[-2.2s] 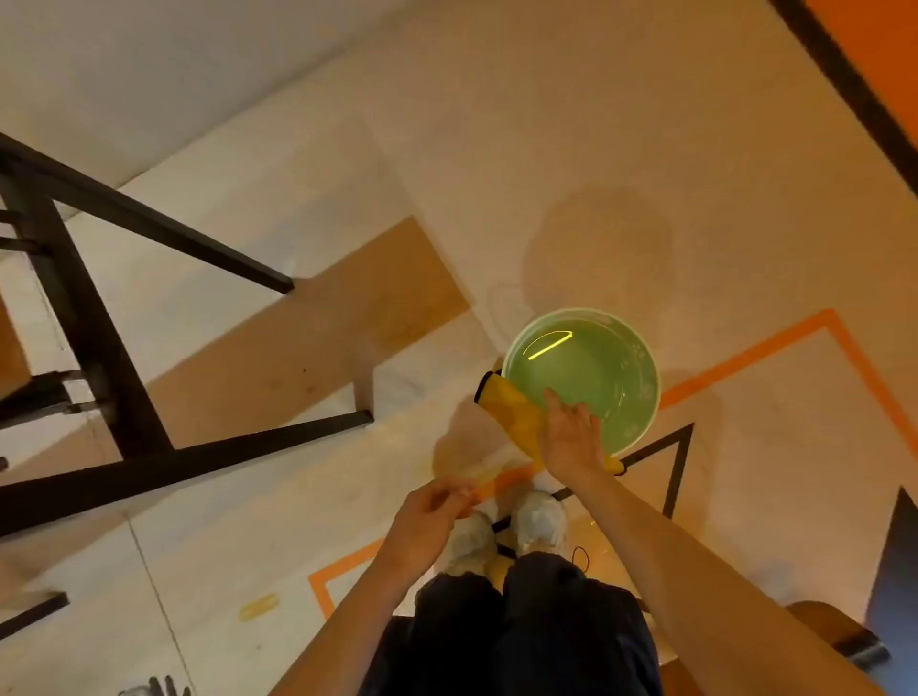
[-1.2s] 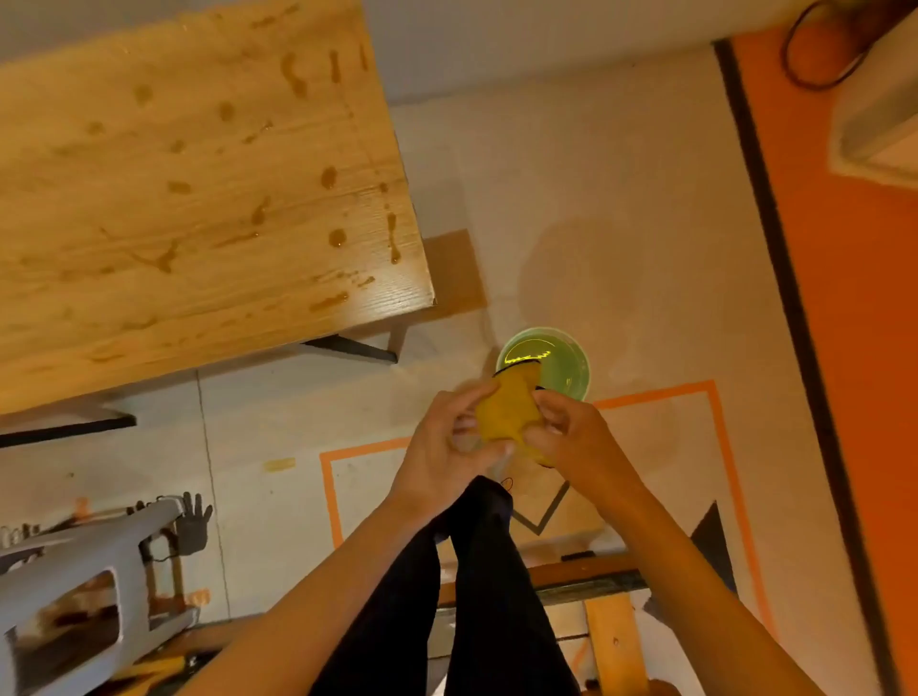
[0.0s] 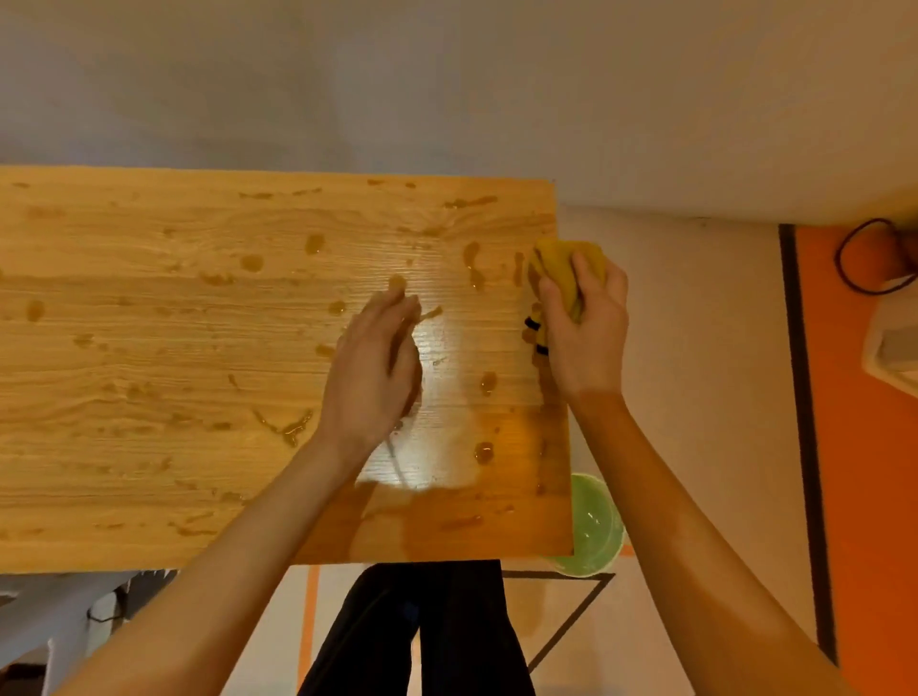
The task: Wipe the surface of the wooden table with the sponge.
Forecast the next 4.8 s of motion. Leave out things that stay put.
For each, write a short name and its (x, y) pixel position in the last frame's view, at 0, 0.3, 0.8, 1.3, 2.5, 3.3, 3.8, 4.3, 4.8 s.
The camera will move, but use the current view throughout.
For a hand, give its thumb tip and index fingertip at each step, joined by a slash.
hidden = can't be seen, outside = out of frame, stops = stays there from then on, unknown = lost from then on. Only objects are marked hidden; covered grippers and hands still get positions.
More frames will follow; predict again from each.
yellow cleaning sponge cloth: (564, 280) (528, 218) (396, 199) (380, 203) (416, 203) (433, 347) (490, 341) (490, 388) (488, 453)
left hand: (406, 337)/(414, 298) (314, 301)/(296, 256) (308, 302)/(289, 257) (307, 299)/(288, 256) (247, 349)/(225, 301) stops
right hand: (553, 278)/(577, 245) (507, 237)/(537, 202) (399, 229)/(388, 164) (390, 233)/(357, 176) (392, 213)/(400, 168) (416, 367)/(408, 318) (472, 351)/(478, 305) (462, 385)/(494, 340) (460, 455)/(501, 413)

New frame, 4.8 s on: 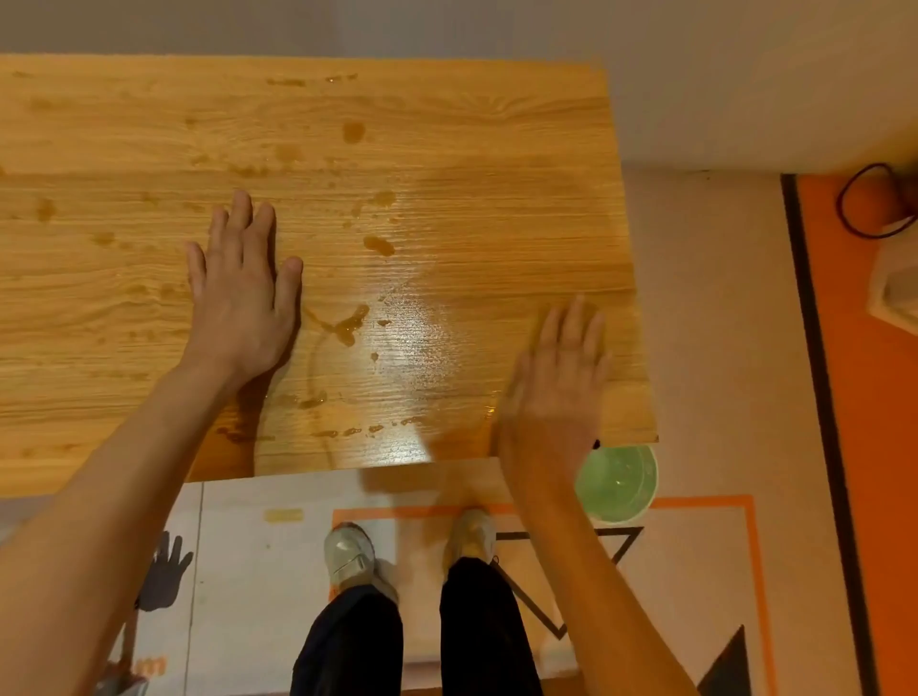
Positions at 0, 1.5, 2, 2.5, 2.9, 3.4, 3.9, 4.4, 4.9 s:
yellow cleaning sponge cloth: (565, 349) (348, 401) (217, 399) (146, 328) (336, 287) (312, 185) (334, 168) (282, 188) (212, 188)
left hand: (289, 257)/(258, 206) (45, 390)/(53, 334) (34, 389)/(39, 334) (36, 392)/(45, 339) (29, 371)/(31, 316) (62, 305)/(62, 258) (67, 303)/(67, 256) stops
right hand: (535, 352)/(577, 306) (364, 434)/(329, 367) (225, 438)/(166, 374) (157, 363)/(116, 302) (313, 298)/(338, 246) (307, 210)/(291, 160) (334, 192)/(308, 139) (286, 226)/(250, 167) (216, 222)/(177, 173)

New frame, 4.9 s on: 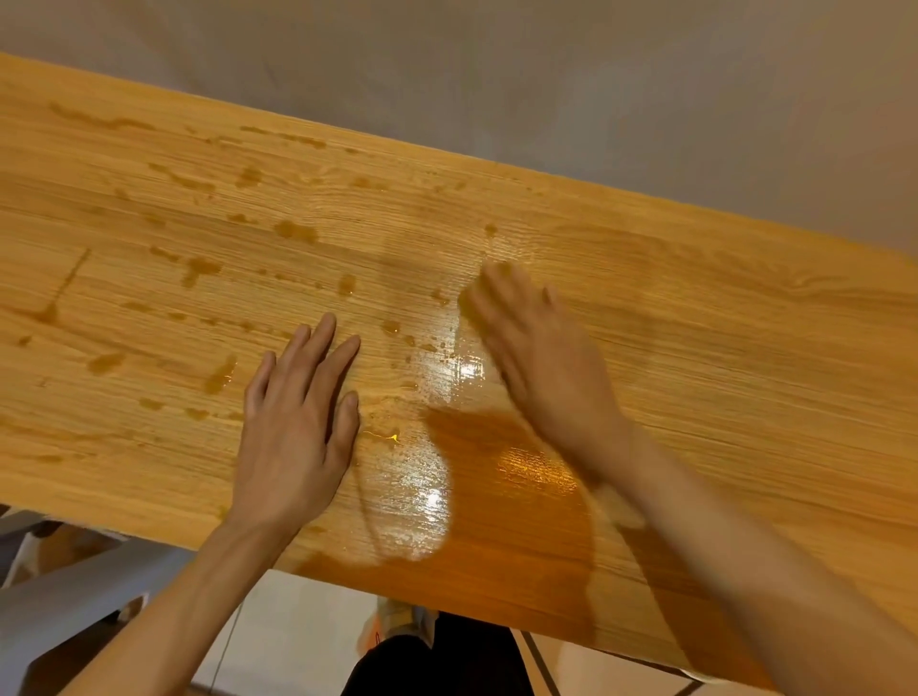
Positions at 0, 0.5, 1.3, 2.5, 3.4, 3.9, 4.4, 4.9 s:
yellow cleaning sponge cloth: (499, 304) (474, 279) (637, 214) (595, 258) (312, 159) (305, 214) (316, 218) (377, 248)
left hand: (350, 389)/(351, 337) (349, 393)/(349, 340) (350, 393)/(352, 340) (346, 396)/(348, 337) (251, 360)/(248, 302) (249, 358)/(248, 304) stops
right hand: (491, 336)/(472, 283) (452, 308)/(450, 246) (623, 230)/(638, 177) (577, 270)/(609, 228) (304, 174)/(301, 123) (291, 241)/(295, 187) (299, 240)/(312, 187) (359, 266)/(381, 214)

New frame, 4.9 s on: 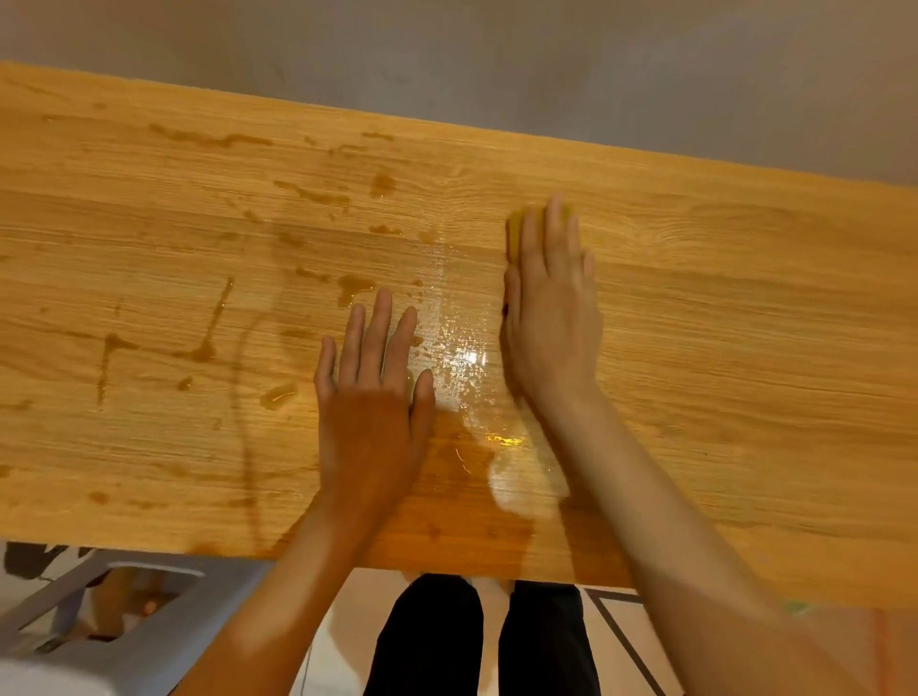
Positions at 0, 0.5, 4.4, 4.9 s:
yellow cleaning sponge cloth: (541, 243) (552, 298) hidden hidden
right hand: (523, 263)/(541, 208) (528, 316)/(550, 262) unknown

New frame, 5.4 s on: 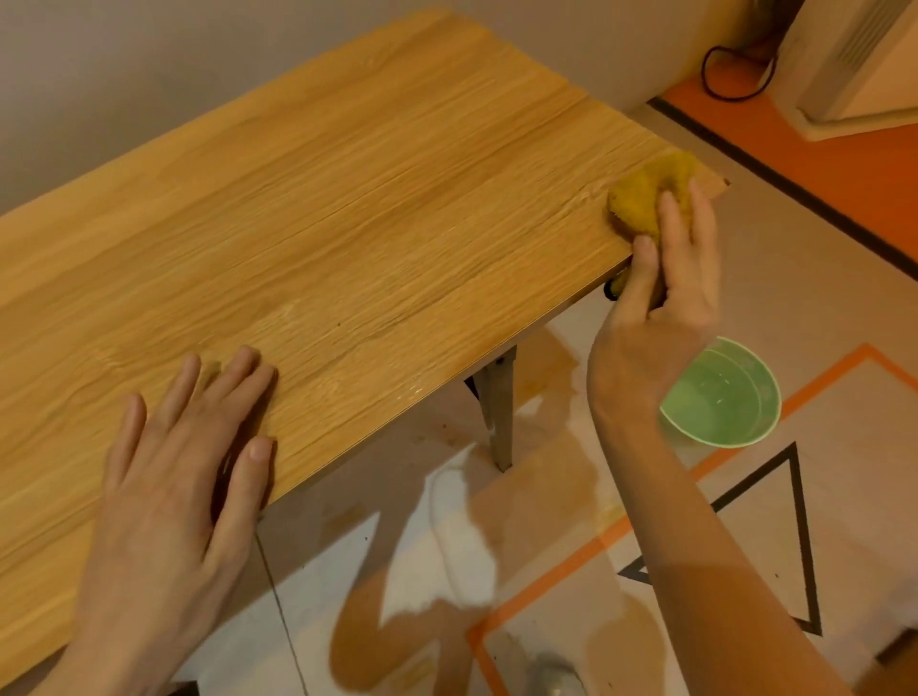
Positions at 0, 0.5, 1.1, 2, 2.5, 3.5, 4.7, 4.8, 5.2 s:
yellow cleaning sponge cloth: (654, 202) (349, 409) (76, 600) outside outside (10, 434) outside outside outside
left hand: (260, 436)/(270, 363) outside/(30, 507) outside outside outside outside outside outside outside
right hand: (655, 248)/(681, 208) (336, 452)/(350, 393) (82, 654)/(61, 589) outside outside outside/(22, 412) outside outside outside

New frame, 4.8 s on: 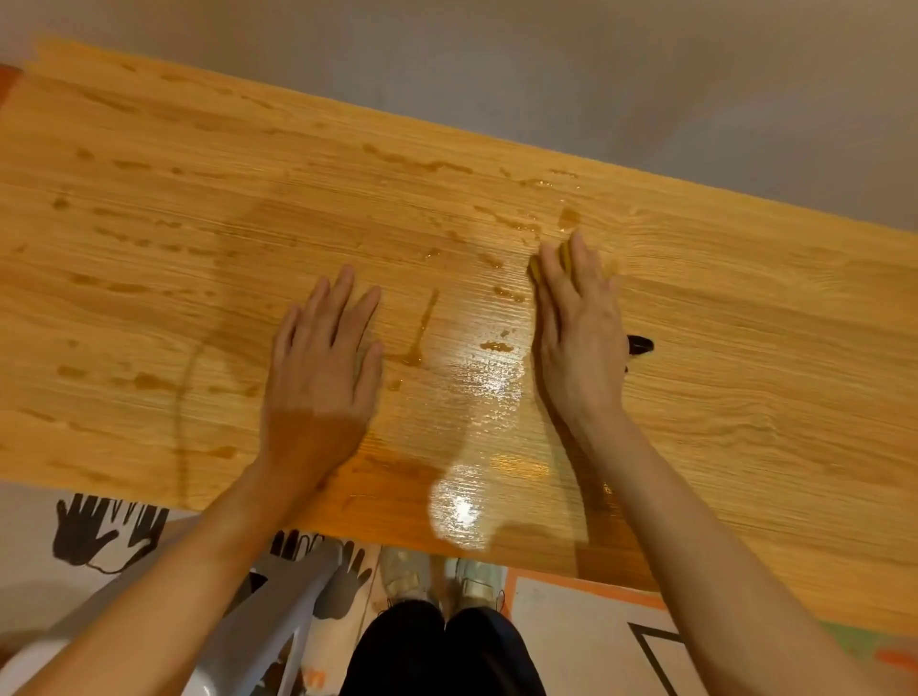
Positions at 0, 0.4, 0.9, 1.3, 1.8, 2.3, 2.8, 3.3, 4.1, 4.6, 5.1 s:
yellow cleaning sponge cloth: (567, 280) (501, 278) (461, 274) (441, 335) (638, 280) (689, 253) (630, 203) (522, 152) (560, 151) (311, 131) (250, 201)
left hand: (370, 342)/(366, 289) (370, 335)/(367, 281) (369, 340)/(364, 285) (370, 340)/(367, 289) (356, 257)/(351, 214) (358, 256)/(353, 213) (358, 254)/(357, 212) (362, 251)/(360, 209) (362, 252)/(354, 205) (161, 280)/(153, 242) (159, 290)/(151, 243)
right hand: (547, 288)/(551, 245) (487, 294)/(482, 252) (446, 285)/(444, 242) (432, 358)/(427, 305) (626, 284)/(641, 250) (672, 266)/(685, 228) (622, 220)/(614, 185) (518, 161)/(519, 123) (549, 161)/(561, 125) (313, 146)/(294, 98) (249, 227)/(242, 167)

